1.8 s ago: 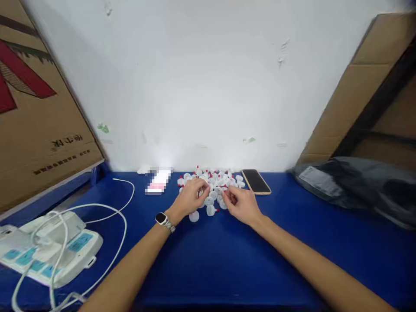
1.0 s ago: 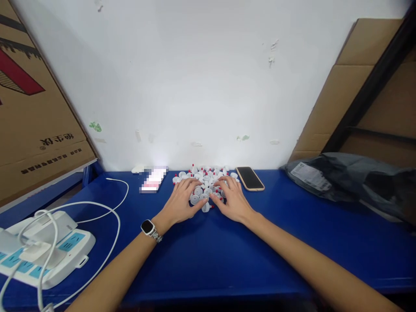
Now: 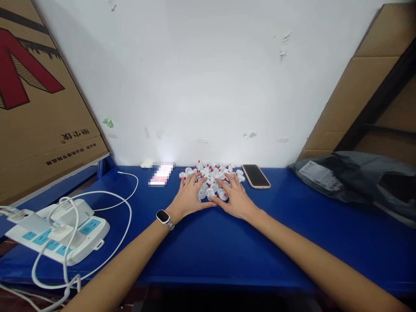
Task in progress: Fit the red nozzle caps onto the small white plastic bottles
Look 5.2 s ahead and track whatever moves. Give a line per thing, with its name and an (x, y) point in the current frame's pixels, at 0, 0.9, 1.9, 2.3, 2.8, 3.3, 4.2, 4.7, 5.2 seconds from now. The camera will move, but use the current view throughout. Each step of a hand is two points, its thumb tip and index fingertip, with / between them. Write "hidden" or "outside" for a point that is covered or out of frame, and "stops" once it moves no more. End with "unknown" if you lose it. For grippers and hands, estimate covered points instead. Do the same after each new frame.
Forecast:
white plastic nozzle top: hidden hidden (219, 190) (220, 189) (219, 187) (223, 185) (225, 183) (219, 181) hidden
left hand: (216, 205)/(210, 179) (217, 194)/(213, 175) (225, 198)/(225, 188) (225, 194)/(224, 188) (223, 188)/(223, 183) (218, 180)/(218, 191) (221, 177)/(217, 190) (215, 182)/(211, 190) (218, 199)/(220, 201)
right hand: (214, 199)/(216, 179) (217, 191)/(218, 175) (223, 184)/(227, 186) (224, 184)/(229, 193) (221, 190)/(223, 188) (221, 189)/(220, 183) (224, 190)/(223, 184) (228, 178)/(233, 189) (224, 191)/(225, 189)

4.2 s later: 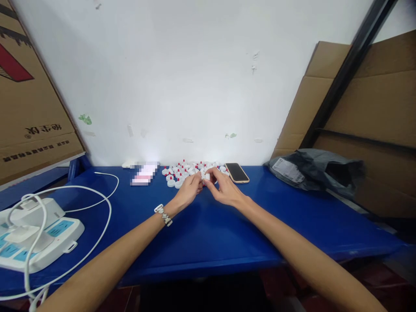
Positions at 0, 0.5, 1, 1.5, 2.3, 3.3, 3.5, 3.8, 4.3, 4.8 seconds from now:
white plastic nozzle top: hidden hidden hidden (197, 183) (200, 176) (208, 181) (209, 181) (212, 183) (209, 176) hidden
left hand: (203, 171)/(200, 184) (197, 176)/(194, 185) (201, 193)/(202, 195) (199, 187)/(201, 183) (203, 178)/(205, 173) (204, 175)/(203, 186) (205, 175)/(201, 187) (204, 174)/(201, 188) (200, 184)/(200, 185) (186, 182)/(185, 183)
right hand: (206, 182)/(205, 177) (210, 173)/(214, 183) (207, 185)/(208, 184) (206, 188)/(207, 189) (204, 184)/(205, 176) (204, 184)/(205, 186) (205, 183)/(206, 186) (210, 174)/(213, 184) (207, 177)/(207, 175) (198, 188)/(198, 189)

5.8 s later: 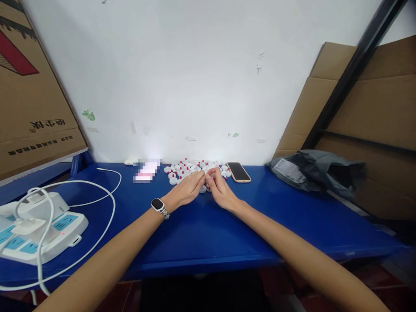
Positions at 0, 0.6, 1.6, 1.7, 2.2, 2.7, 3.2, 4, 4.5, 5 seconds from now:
white plastic nozzle top: (202, 189) (202, 189) (200, 188) (197, 191) (194, 198) (194, 198) (194, 198) (194, 198) (194, 198) (184, 200)
white plastic nozzle top: hidden hidden hidden hidden (200, 188) (204, 177) (207, 177) (202, 179) hidden hidden
left hand: (206, 177)/(204, 185) (205, 171)/(200, 183) (190, 174)/(194, 174) (186, 173)/(188, 173) (182, 178)/(183, 179) (202, 170)/(200, 173) (204, 171)/(201, 182) (198, 177)/(196, 181) (196, 187)/(193, 185) (187, 198)/(186, 198)
right hand: (208, 178)/(207, 177) (208, 171)/(208, 176) (203, 185)/(202, 184) (200, 189)/(198, 190) (201, 187)/(200, 185) (201, 184)/(200, 173) (205, 179)/(204, 179) (204, 181)/(204, 181) (206, 193)/(206, 193) (212, 196)/(211, 195)

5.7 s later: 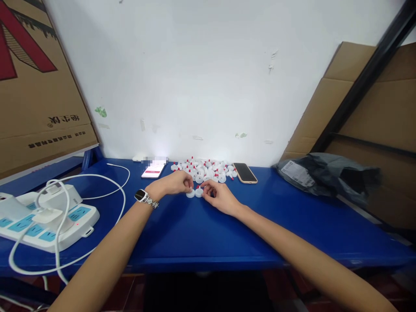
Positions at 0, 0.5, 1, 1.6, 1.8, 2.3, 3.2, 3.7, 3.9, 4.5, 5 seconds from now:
white plastic nozzle top: hidden (208, 188) (211, 191) (214, 184) (215, 184) (207, 179) (210, 174) (212, 177) stops
left hand: (192, 193)/(192, 191) (185, 177)/(183, 177) (195, 181)/(191, 183) (187, 177)/(186, 178) (182, 170)/(183, 170) (186, 172)/(184, 174) (207, 166)/(199, 179) (209, 166)/(201, 178) (210, 167)/(201, 178) (205, 162)/(199, 175) (204, 179)/(202, 180)
right hand: (204, 196)/(200, 189) (211, 189)/(209, 183) (213, 189)/(210, 189) (215, 184)/(210, 181) (219, 183)/(214, 180) (205, 178)/(203, 177) (207, 173)/(212, 181) (211, 169)/(217, 182) (211, 170)/(216, 181) (214, 173)/(221, 187) (210, 182)/(208, 176)

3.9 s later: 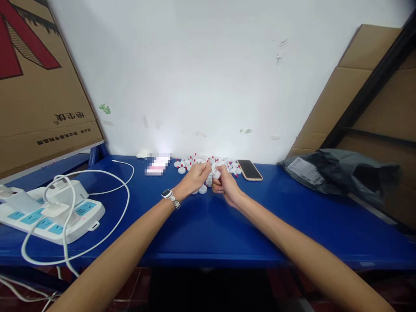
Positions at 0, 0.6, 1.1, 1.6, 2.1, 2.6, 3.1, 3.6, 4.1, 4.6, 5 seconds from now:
white plastic nozzle top: (216, 174) (216, 174) (215, 175) (212, 186) hidden hidden hidden hidden hidden hidden hidden
white plastic nozzle top: hidden hidden hidden hidden (211, 184) (214, 172) (215, 178) (212, 174) (219, 181) hidden hidden
left hand: (213, 163)/(204, 175) (208, 158)/(202, 172) (207, 176)/(205, 177) (198, 171)/(198, 171) (202, 172)/(202, 173) (210, 168)/(212, 169) (214, 175)/(209, 179) (206, 160)/(199, 173) (204, 176)/(205, 176) (196, 170)/(197, 172) (186, 161)/(186, 161)
right hand: (215, 166)/(219, 178) (217, 170)/(224, 183) (213, 179)/(212, 173) (210, 189)/(210, 184) (212, 188)/(211, 183) (214, 167)/(213, 173) (210, 179)/(209, 181) (213, 180)/(214, 181) (219, 171)/(221, 170) (210, 173)/(209, 172) (199, 172)/(198, 174)

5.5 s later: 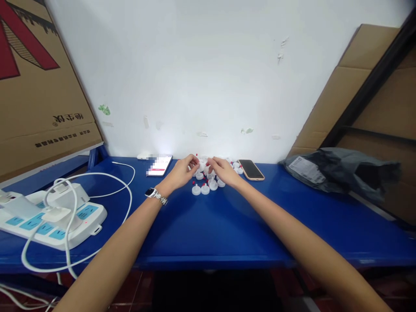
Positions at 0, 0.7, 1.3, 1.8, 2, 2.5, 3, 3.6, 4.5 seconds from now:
white plastic nozzle top: (204, 167) (209, 169) (195, 167) (184, 170) (183, 178) hidden hidden hidden hidden
left hand: (199, 165)/(199, 164) (214, 174)/(216, 161) (198, 170)/(197, 164) (190, 174)/(189, 172) (189, 178)/(187, 178) (198, 181)/(197, 179) (201, 170)/(199, 172) (201, 168)/(199, 168) (204, 171)/(204, 173)
right hand: (208, 160)/(207, 169) (214, 160)/(215, 173) (206, 171)/(209, 178) (209, 172)/(209, 177) (208, 173)/(210, 180) (208, 173)/(211, 180) (208, 172)/(210, 179) (216, 172)/(216, 172) (211, 175)/(218, 178)

